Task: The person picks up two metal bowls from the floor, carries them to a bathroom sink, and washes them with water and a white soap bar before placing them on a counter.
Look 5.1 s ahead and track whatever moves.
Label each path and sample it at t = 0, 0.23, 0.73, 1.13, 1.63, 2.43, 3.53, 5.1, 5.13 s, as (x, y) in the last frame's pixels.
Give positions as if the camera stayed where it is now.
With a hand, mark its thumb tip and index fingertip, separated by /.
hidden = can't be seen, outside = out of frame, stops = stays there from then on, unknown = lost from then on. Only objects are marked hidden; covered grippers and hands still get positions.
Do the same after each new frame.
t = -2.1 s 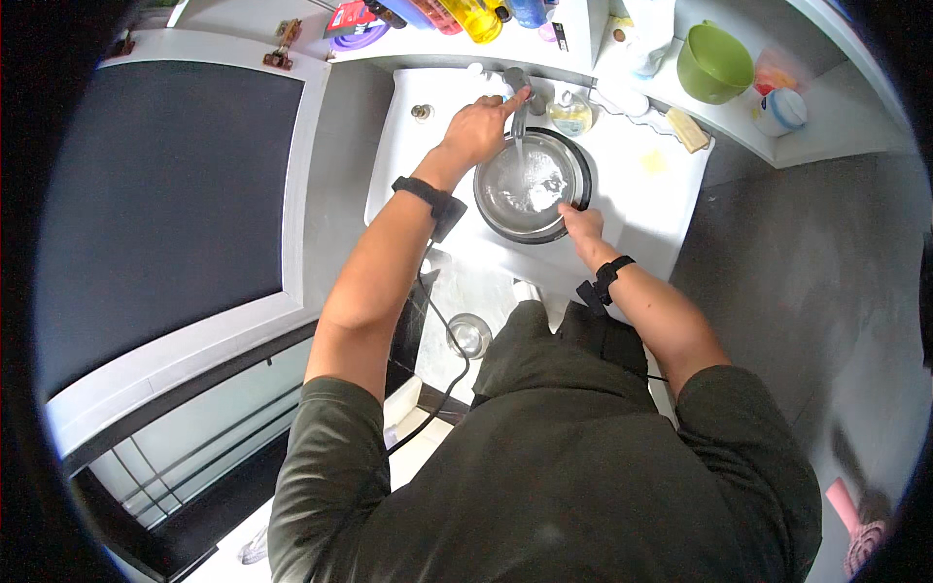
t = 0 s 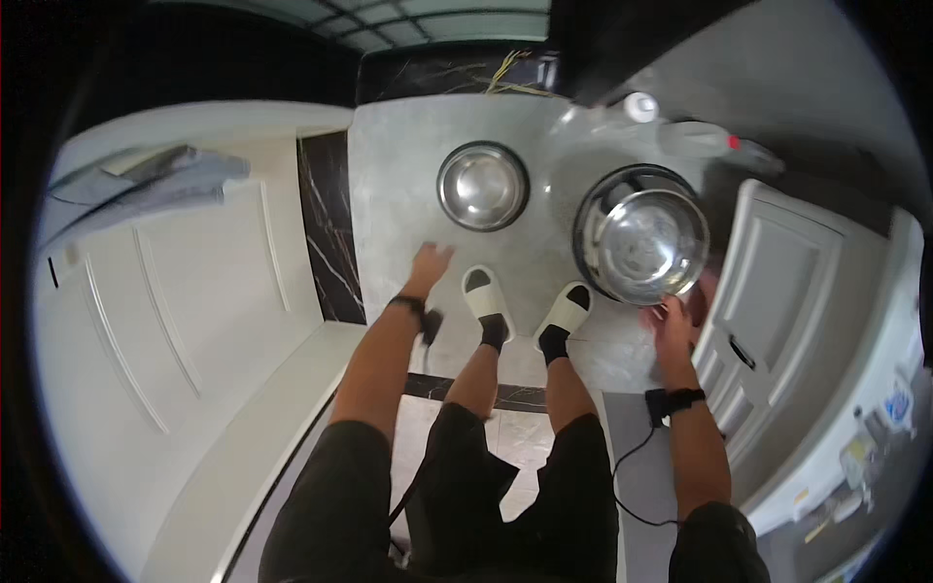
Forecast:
large steel bowl with black rim: (644, 240) (647, 237) (615, 204) (538, 157) (489, 129) (477, 127) (477, 127) hidden hidden
steel bowl with black rim: (483, 187) (483, 187) (496, 194) (424, 233) (394, 292) (378, 318) (325, 426) outside outside
left hand: (439, 248)/(422, 246) (488, 212)/(478, 225) (484, 221)/(482, 226) (404, 262)/(400, 264) (380, 320)/(379, 320) (366, 348)/(366, 346) (330, 495)/(350, 492) (606, 571)/(607, 566) (617, 577)/(617, 572)
right hand: (661, 292)/(655, 287) (677, 294)/(676, 290) (659, 261)/(658, 258) (593, 198)/(590, 201) (545, 146)/(546, 154) (584, 180)/(592, 179) (288, 408)/(301, 390) outside outside

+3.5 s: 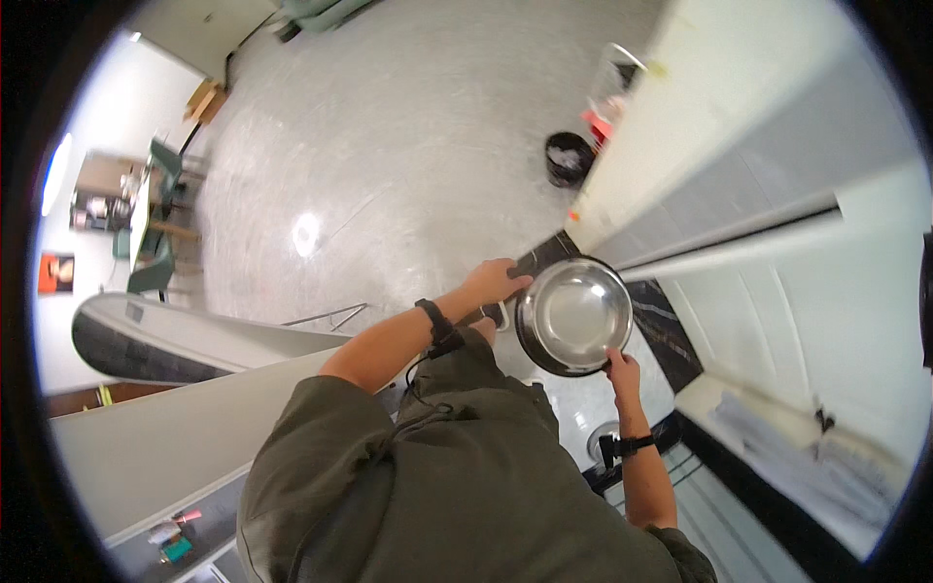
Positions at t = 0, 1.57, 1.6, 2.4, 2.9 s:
steel bowl with black rim: (576, 316) (200, 176) (197, 176) (149, 319) (168, 366)
left hand: (529, 281)/(512, 272) (271, 331)/(277, 334) (258, 332)/(264, 334) (171, 492)/(167, 501) (178, 508)/(169, 510)
right hand: (612, 349)/(609, 356) (246, 136)/(252, 140) (241, 137)/(247, 141) (159, 295)/(165, 291) (172, 347)/(179, 341)

